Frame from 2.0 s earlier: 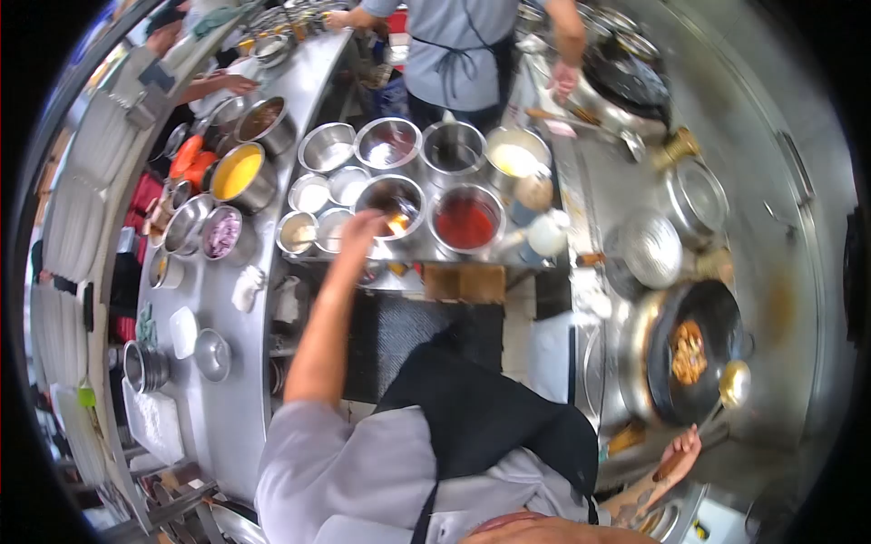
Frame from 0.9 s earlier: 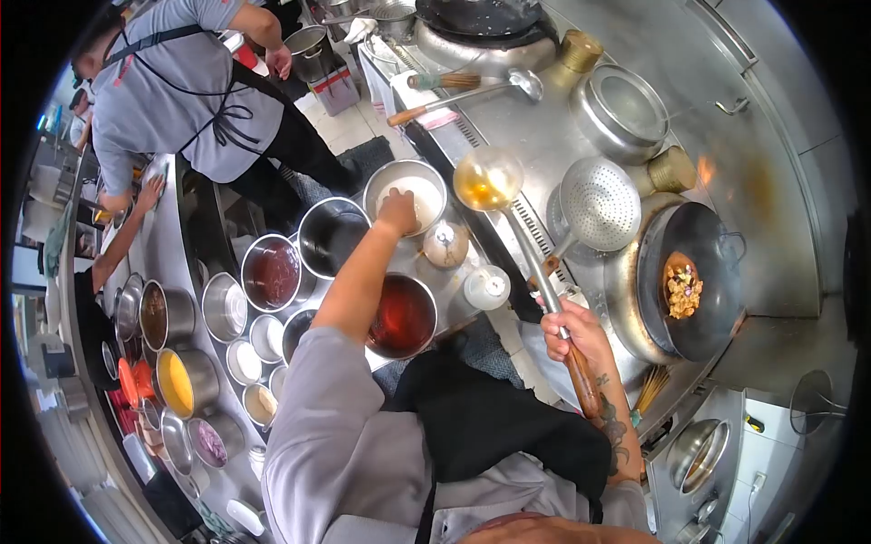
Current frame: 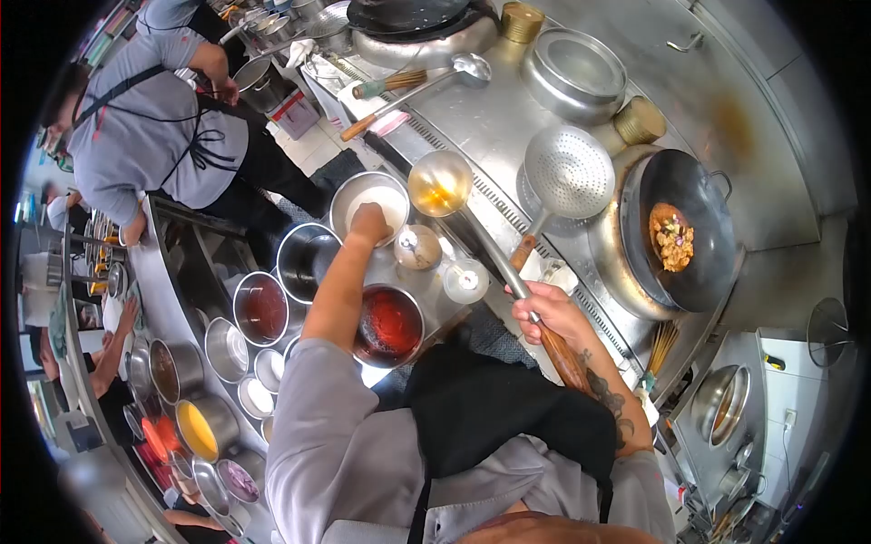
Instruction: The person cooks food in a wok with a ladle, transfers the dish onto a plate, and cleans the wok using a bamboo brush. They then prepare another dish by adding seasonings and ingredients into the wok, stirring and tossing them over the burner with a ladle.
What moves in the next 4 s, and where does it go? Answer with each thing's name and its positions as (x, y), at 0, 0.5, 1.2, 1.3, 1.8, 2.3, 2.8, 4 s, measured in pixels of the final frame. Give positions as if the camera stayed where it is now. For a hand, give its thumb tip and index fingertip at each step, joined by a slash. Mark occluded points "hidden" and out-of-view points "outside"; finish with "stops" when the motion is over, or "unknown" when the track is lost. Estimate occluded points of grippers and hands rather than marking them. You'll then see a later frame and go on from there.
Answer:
steel ladle with wooden handle: (495, 256) (496, 248) (519, 260) (538, 261) (721, 313) (725, 316) (700, 309) (709, 351)
black two-handled wok: (679, 231) (679, 231) (679, 231) (679, 231) (679, 231) (679, 231) (682, 229) (679, 262)
white cloth: (555, 275) (555, 275) (555, 275) (555, 275) (555, 275) (567, 263) (656, 288) (668, 325)
orange stir-fried food: (671, 238) (671, 238) (671, 238) (671, 238) (671, 238) (671, 238) (653, 231) (689, 247)
left hand: (386, 227)/(377, 219) (423, 190)/(422, 186) (438, 182)/(435, 182) (462, 168)/(456, 166) (583, 246)/(581, 225) (567, 276)/(566, 258) (661, 261)/(667, 277) (687, 320)/(687, 318)
right hand: (520, 305)/(508, 291) (524, 308)/(514, 297) (539, 313)/(525, 301) (562, 315)/(544, 302) (701, 354)/(700, 342) (709, 342)/(706, 336) (690, 342)/(689, 343) (710, 408)/(715, 387)

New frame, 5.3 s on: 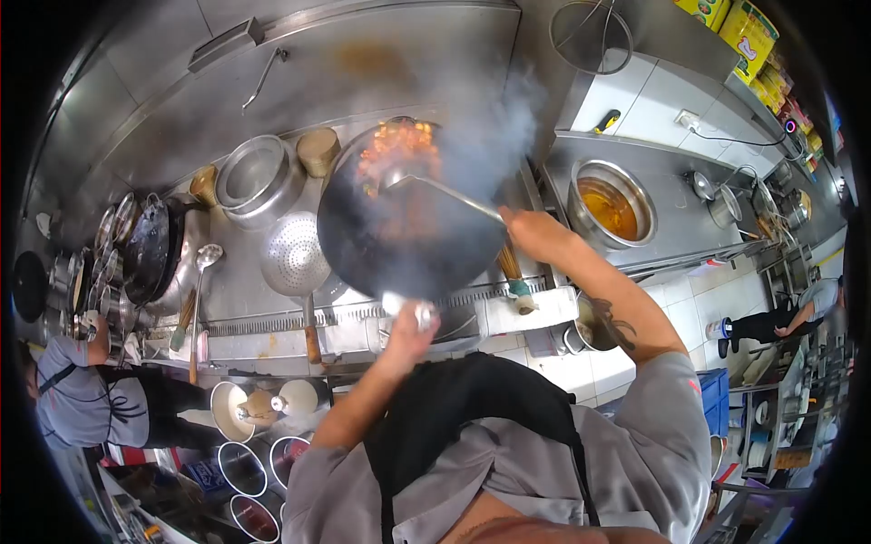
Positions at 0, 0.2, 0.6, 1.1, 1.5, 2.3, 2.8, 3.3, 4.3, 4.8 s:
steel ladle with wooden handle: (463, 199) (461, 218) (463, 230) (465, 218) (471, 229) (468, 232) (464, 210) (467, 208) (466, 208) (469, 231)
black two-handled wok: (411, 214) (408, 194) (408, 206) (409, 191) (408, 203) (406, 191) (411, 203) (412, 196) (412, 195) (405, 194)
white cloth: (411, 310) (398, 261) (403, 261) (399, 259) (403, 261) (402, 255) (409, 279) (405, 268) (406, 277) (396, 255)
orange stir-fried food: (397, 152) (401, 186) (399, 199) (405, 183) (400, 199) (400, 192) (404, 176) (412, 181) (412, 178) (408, 191)
left hand: (413, 289)/(417, 291) (404, 252)/(409, 249) (400, 242)/(407, 242) (404, 249)/(408, 248) (404, 244)/(410, 243) (411, 248)/(415, 244) (414, 266)/(420, 264) (411, 262)/(416, 261) (410, 264)/(414, 267) (400, 243)/(405, 243)
right hand: (515, 231)/(508, 214) (519, 243)/(513, 236) (520, 257)/(510, 241) (522, 243)/(516, 232) (529, 257)/(522, 243) (531, 259)/(522, 250) (511, 234)/(507, 223) (508, 235)/(507, 229) (506, 237)/(506, 230) (522, 266)/(520, 257)

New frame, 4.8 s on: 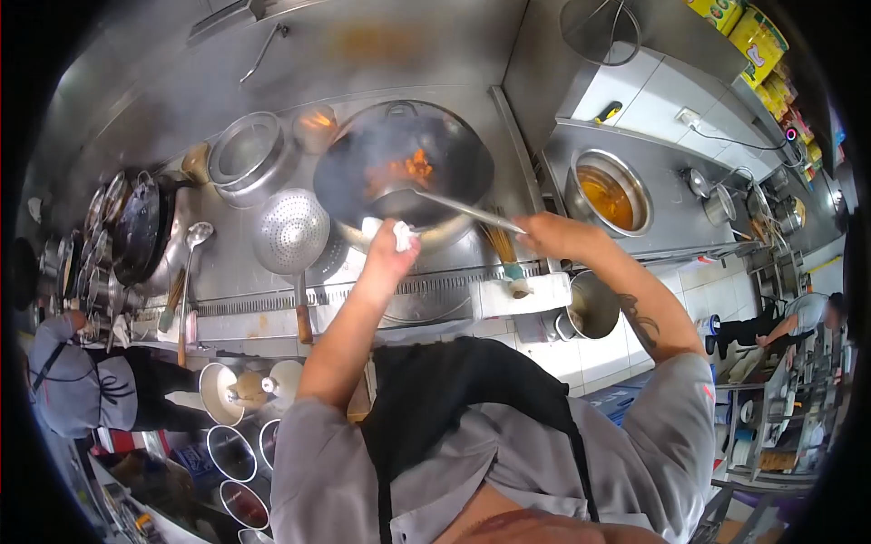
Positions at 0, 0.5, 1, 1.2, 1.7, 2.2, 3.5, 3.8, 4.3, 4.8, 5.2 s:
steel ladle with wooden handle: (470, 211) (468, 177) (466, 214) (461, 193) (474, 180) (454, 199) (546, 224) (627, 340) (635, 464) outside outside
black two-handled wok: (403, 173) (410, 195) (402, 184) (407, 172) (404, 175) (419, 156) (481, 169) (610, 263) (671, 420) (657, 509) (641, 538)
white cloth: (393, 233) (408, 297) (399, 246) (393, 235) (384, 240) (384, 226) (414, 263) (520, 309) (608, 408) (636, 464) (634, 485)
orange stir-fried food: (406, 170) (406, 128) (395, 173) (396, 168) (402, 170) (405, 128) (462, 128) (591, 218) (666, 381) outside outside
left hand: (398, 221)/(403, 221) (409, 271)/(416, 276) (400, 225)/(407, 223) (397, 223)/(402, 222) (386, 225)/(391, 225) (395, 215)/(399, 215) (433, 275)/(433, 267) (533, 325)/(534, 321) (614, 413)/(612, 415) (636, 469)/(633, 472) (636, 489)/(633, 492)
right hand: (522, 248)/(519, 240) (512, 210)/(513, 201) (526, 244)/(520, 232) (508, 221)/(507, 215) (522, 228)/(522, 212) (469, 228)/(463, 234) (583, 254)/(553, 254) (636, 381)/(618, 367) (615, 503)/(614, 483) outside outside

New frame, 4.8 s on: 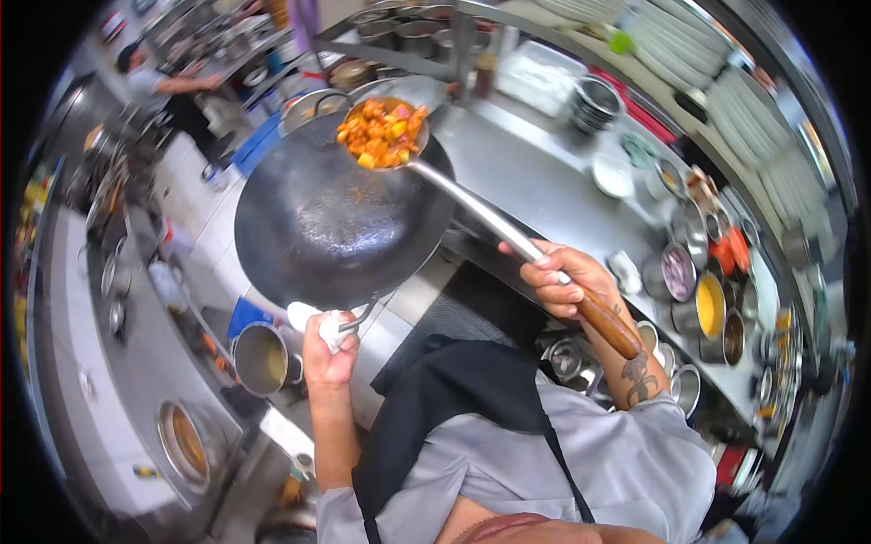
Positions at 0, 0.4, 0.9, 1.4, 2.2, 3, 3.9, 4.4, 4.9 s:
steel ladle with wooden handle: (483, 212) (642, 211) (637, 217) (644, 218) (643, 198) (597, 180) (243, 228) hidden outside
black two-handled wok: (344, 211) (373, 195) (353, 202) (339, 209) (331, 201) (308, 235) (236, 423) (180, 428) (236, 478)
white cloth: (318, 322) (325, 303) (308, 307) (301, 319) (292, 311) (290, 339) (339, 403) (273, 252) (395, 364)
orange stir-fried food: (381, 133) (618, 137) (626, 166) (627, 170) (620, 161) (620, 161) hidden hidden hidden
left hand: (323, 312)/(328, 314) (340, 289)/(345, 292) (334, 280)/(338, 284) (327, 290)/(335, 296) (314, 279)/(320, 284) (302, 307)/(309, 311) (326, 335)/(329, 329) (301, 43)/(292, 59) (427, 327)/(448, 385)
right hand: (545, 260)/(508, 250) (646, 253)/(641, 242) (628, 246)/(626, 244) (636, 254)/(642, 241) (640, 245)/(651, 225) (604, 227)/(595, 212) (337, 186)/(323, 193) unknown

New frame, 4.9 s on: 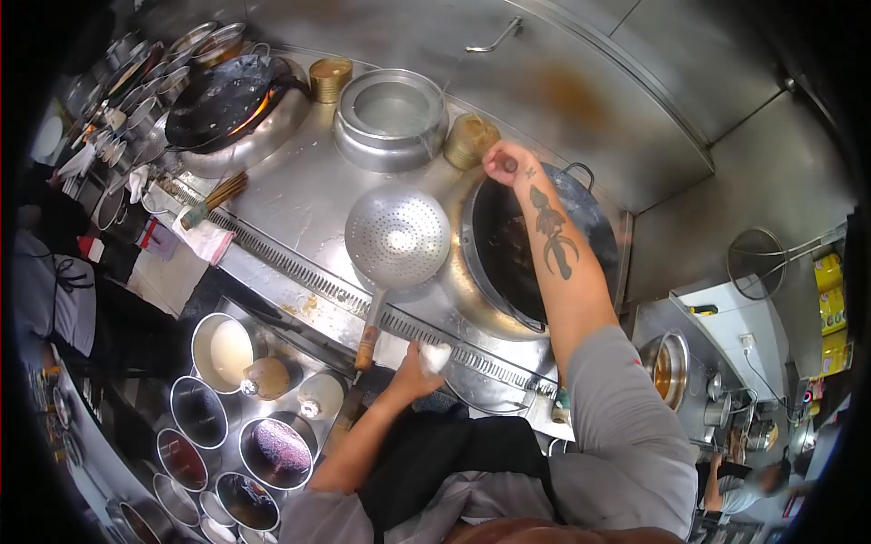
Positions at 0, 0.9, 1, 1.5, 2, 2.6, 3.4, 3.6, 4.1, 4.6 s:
steel ladle with wooden handle: (487, 147) (434, 168) (443, 165) (572, 231) (634, 270) (602, 297) (452, 163) (437, 159) (544, 202) (620, 261)
white cloth: (434, 356) (422, 325) (421, 322) (434, 345) stops
left hand: (442, 374)/(419, 339) (439, 335)/(427, 301) (440, 325)/(428, 293) (504, 205)/(503, 203) (565, 227)/(567, 229) (555, 294)/(550, 294) (471, 325)/(476, 303) (441, 331)/(441, 307) (490, 220)/(488, 216) (531, 231)/(534, 229)
right hand: (487, 151)/(490, 150) (437, 175)/(435, 177) (451, 167)/(442, 169) (594, 261)/(577, 254) (630, 340)/(631, 318) (599, 356)/(604, 340) (448, 180)/(449, 184) (453, 156)/(445, 154) (572, 222)/(553, 220) (630, 314)/(620, 297)

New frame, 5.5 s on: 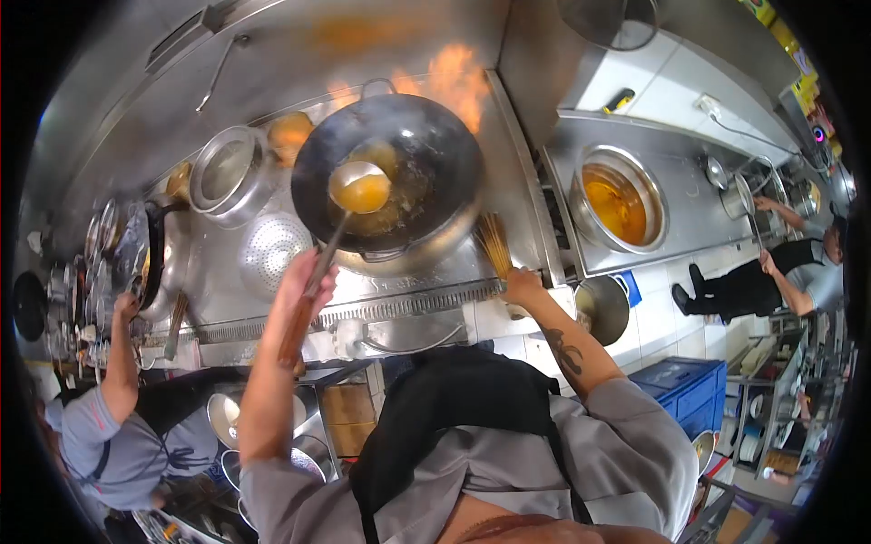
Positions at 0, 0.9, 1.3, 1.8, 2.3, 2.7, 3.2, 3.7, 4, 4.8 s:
steel ladle with wooden handle: (329, 252) (308, 250) (312, 252) (308, 243) (307, 244) (302, 236) (293, 236) (294, 235) (293, 238) (323, 256)
bamboo wok brush: (499, 254) (385, 189) (373, 189) (376, 193) (401, 166) (386, 164) (417, 173) (373, 194) (374, 194) (385, 156)
left hand: (314, 250)/(327, 257) (274, 291)/(275, 282) (288, 288)/(289, 277) (282, 276)/(288, 260) (277, 290)/(283, 262) (271, 271)/(279, 260) (262, 267)/(269, 246) (265, 263)/(264, 262) (263, 266)/(262, 265) (289, 303)/(284, 310)
right hand: (499, 295)/(512, 276) (421, 189)/(423, 176) (403, 194)/(408, 189) (395, 202)/(410, 198) (422, 169)/(434, 162) (408, 179)/(413, 170) (434, 169)/(452, 166) (404, 201)/(410, 192) (398, 198)/(406, 188) (414, 165)/(421, 155)

